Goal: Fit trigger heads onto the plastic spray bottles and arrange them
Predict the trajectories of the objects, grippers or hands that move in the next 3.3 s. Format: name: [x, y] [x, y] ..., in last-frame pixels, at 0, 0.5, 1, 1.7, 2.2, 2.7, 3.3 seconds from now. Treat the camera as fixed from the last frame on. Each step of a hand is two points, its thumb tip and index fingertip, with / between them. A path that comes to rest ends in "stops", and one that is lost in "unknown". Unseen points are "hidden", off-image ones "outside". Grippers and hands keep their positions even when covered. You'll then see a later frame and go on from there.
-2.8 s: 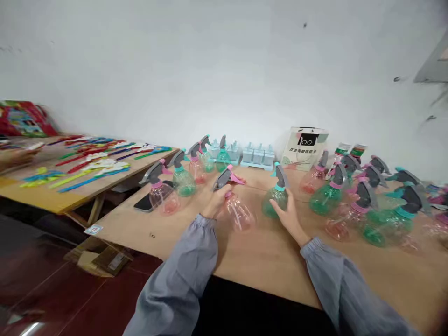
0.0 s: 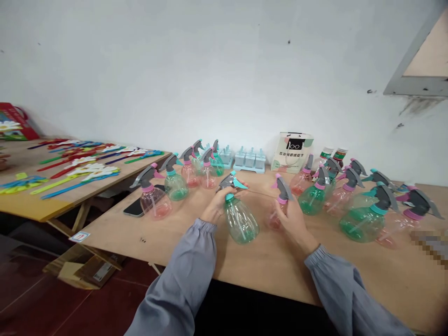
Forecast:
green spray bottle with teal collar: [239, 217] [238, 217] [238, 210] [238, 213] [236, 210] [195, 196] [196, 190]
pink spray bottle with pink collar: [279, 209] [271, 206] stops
left hand: [238, 190]/[240, 185] [233, 192]/[237, 187] [228, 188]/[230, 185] [230, 191]/[233, 183] [227, 189]/[230, 185] [199, 177]/[196, 180] [202, 175]/[192, 170]
right hand: [276, 201]/[277, 197] [268, 197]/[271, 192] stops

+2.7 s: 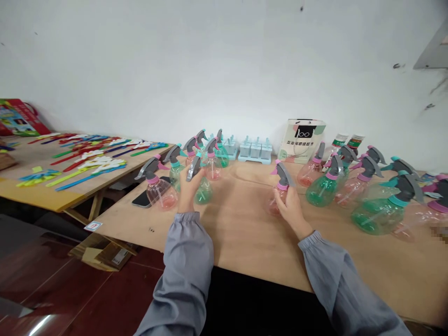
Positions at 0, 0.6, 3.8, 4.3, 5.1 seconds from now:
pink spray bottle with pink collar: [279, 197] [278, 196] [244, 206] [195, 200] [188, 196]
green spray bottle with pink collar: [324, 188] [324, 188] [270, 190] stops
left hand: [204, 168]/[200, 171] [207, 166]/[197, 161] [234, 181]/[236, 178] [201, 175]/[198, 174] [200, 189]/[173, 176]
right hand: [276, 190]/[279, 188] [275, 191]/[278, 187] [269, 196]/[278, 182] stops

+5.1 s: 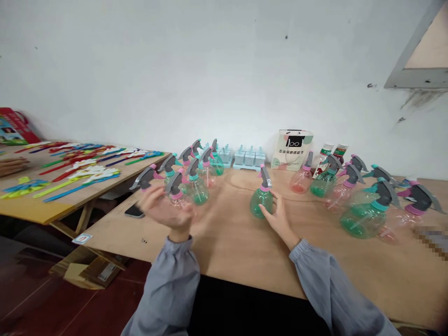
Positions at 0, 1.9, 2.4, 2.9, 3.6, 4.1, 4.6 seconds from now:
green spray bottle with pink collar: [262, 199] [248, 218] [247, 217] [245, 216] [237, 205] [238, 195] [233, 167]
pink spray bottle with pink collar: [302, 177] [273, 197] stops
left hand: [194, 198]/[167, 186] [238, 192]/[242, 187] unknown
right hand: [260, 205]/[269, 191] [265, 203]/[278, 189] stops

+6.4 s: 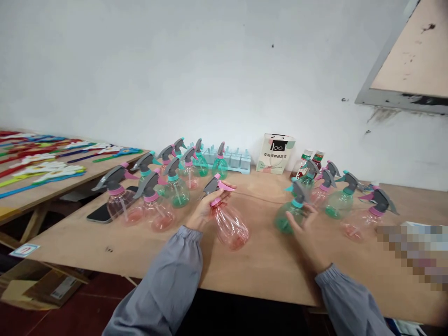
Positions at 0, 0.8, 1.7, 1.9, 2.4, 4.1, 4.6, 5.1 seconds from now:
pink spray bottle with pink collar: [228, 221] [224, 227] [225, 225] [226, 228] [225, 221] hidden [214, 176] [214, 176]
green spray bottle with teal collar: [290, 215] [265, 203] [264, 202] [266, 202] [265, 202] [262, 203] [244, 213] [244, 214]
left hand: [226, 188]/[230, 184] [228, 196]/[230, 193] [222, 197]/[225, 193] [225, 198]/[229, 193] [224, 193]/[226, 187] unknown
right hand: [292, 212]/[306, 205] [262, 202]/[273, 194] [262, 202]/[273, 193] [262, 202]/[273, 193] [263, 202]/[273, 193] [258, 208]/[269, 192] [248, 219]/[249, 200] [326, 193]/[344, 189]

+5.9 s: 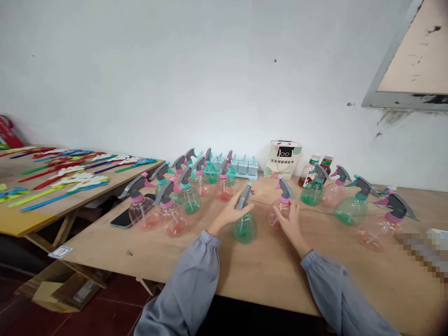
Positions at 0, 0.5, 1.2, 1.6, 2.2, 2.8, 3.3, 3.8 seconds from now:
green spray bottle with teal collar: [244, 222] [236, 225] [238, 223] [239, 221] [238, 222] [211, 204] [214, 199] [214, 199]
pink spray bottle with pink collar: [280, 209] [272, 211] [272, 211] [272, 210] [271, 211] [271, 211] [271, 212] [252, 217]
left hand: [254, 205]/[255, 190] [229, 194]/[236, 191] [230, 199]/[232, 194] [230, 198]/[231, 196] [233, 201]/[236, 201] [219, 188]/[216, 190] [238, 201]/[206, 182] [258, 206]/[256, 196]
right hand: [275, 207]/[284, 199] [267, 211]/[274, 199] [267, 210]/[275, 200] [267, 211]/[275, 200] [267, 211]/[275, 200] [267, 211]/[275, 200] [264, 215]/[275, 201] [262, 224]/[268, 204]

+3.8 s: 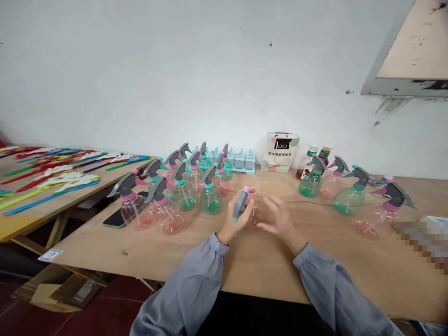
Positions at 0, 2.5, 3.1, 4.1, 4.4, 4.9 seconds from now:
pink spray bottle with pink collar: [249, 211] [251, 227] [237, 226] [201, 214] stops
green spray bottle with teal collar: [311, 181] [277, 204] [277, 204] [275, 206] [268, 212] [251, 219]
left hand: [256, 200]/[254, 189] [243, 203]/[244, 195] [238, 199]/[238, 200] unknown
right hand: [260, 218]/[266, 197] [271, 207]/[283, 192] [272, 206]/[282, 192] [270, 208]/[281, 194] [263, 218]/[271, 200] [308, 203]/[315, 195]

